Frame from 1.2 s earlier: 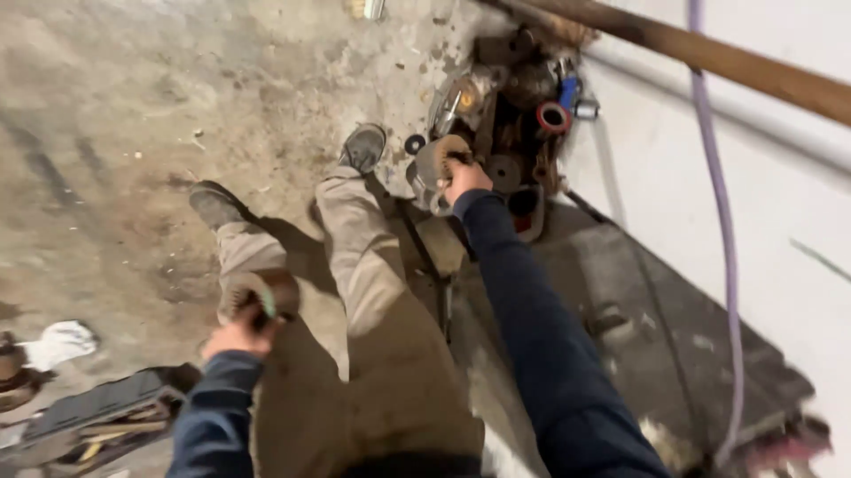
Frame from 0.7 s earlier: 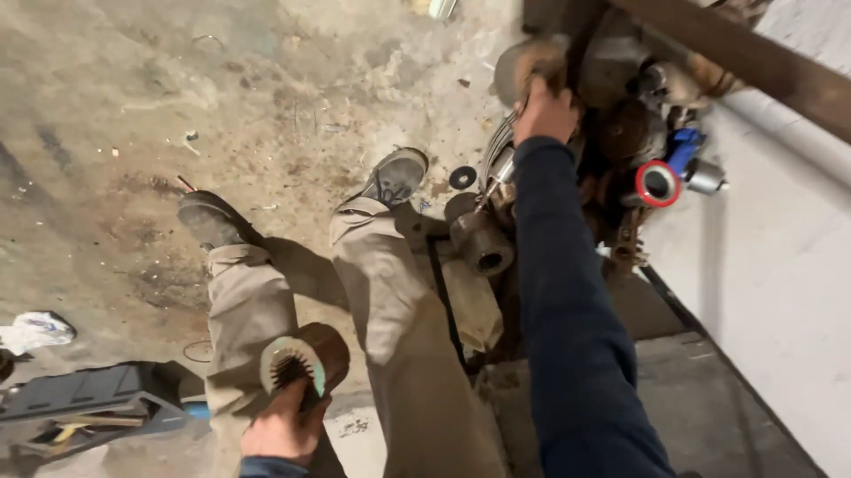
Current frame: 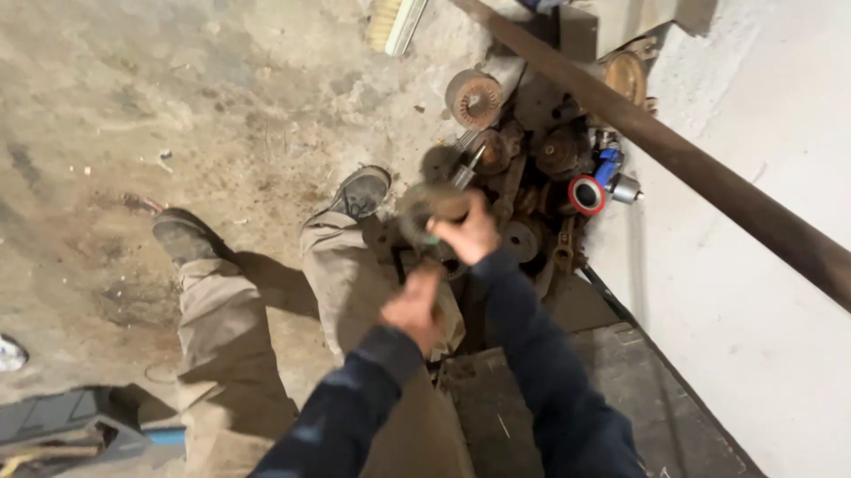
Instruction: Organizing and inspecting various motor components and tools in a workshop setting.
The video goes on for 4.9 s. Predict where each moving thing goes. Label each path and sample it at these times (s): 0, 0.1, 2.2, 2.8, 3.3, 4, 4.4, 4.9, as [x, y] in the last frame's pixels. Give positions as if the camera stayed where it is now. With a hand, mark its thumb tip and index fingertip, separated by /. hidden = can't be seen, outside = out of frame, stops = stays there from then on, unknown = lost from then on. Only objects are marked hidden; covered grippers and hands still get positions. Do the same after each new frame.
stator core with green mark: [433, 214] [464, 167] hidden hidden hidden hidden hidden hidden
left hand: [437, 310]/[435, 270] [441, 339]/[440, 302] unknown
right hand: [434, 226]/[459, 194] [444, 199]/[483, 164] outside outside outside outside outside outside

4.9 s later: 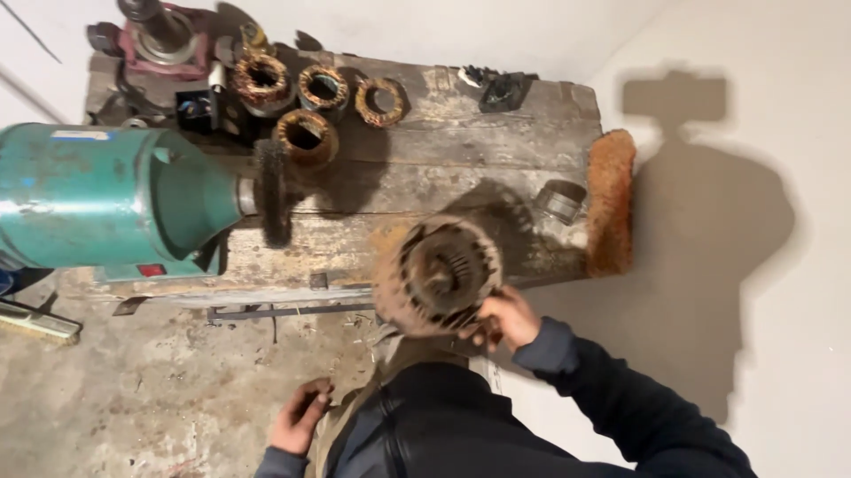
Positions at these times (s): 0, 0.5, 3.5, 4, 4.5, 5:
rusty vented motor housing: [436, 275] [474, 326] outside stops
small cylindrical metal core: [560, 202] [560, 202] [117, 419] [100, 269] [195, 144] [167, 176]
left hand: [320, 398]/[323, 385] [517, 246]/[527, 210] [119, 415]/[104, 420] [76, 295]/[49, 291] [180, 373]/[181, 370] [175, 351]/[173, 348]
right hand: [483, 302]/[466, 300] [503, 363]/[492, 321] [129, 248]/[127, 251] [82, 271]/[97, 267] [184, 148]/[189, 125] [171, 181]/[170, 169]

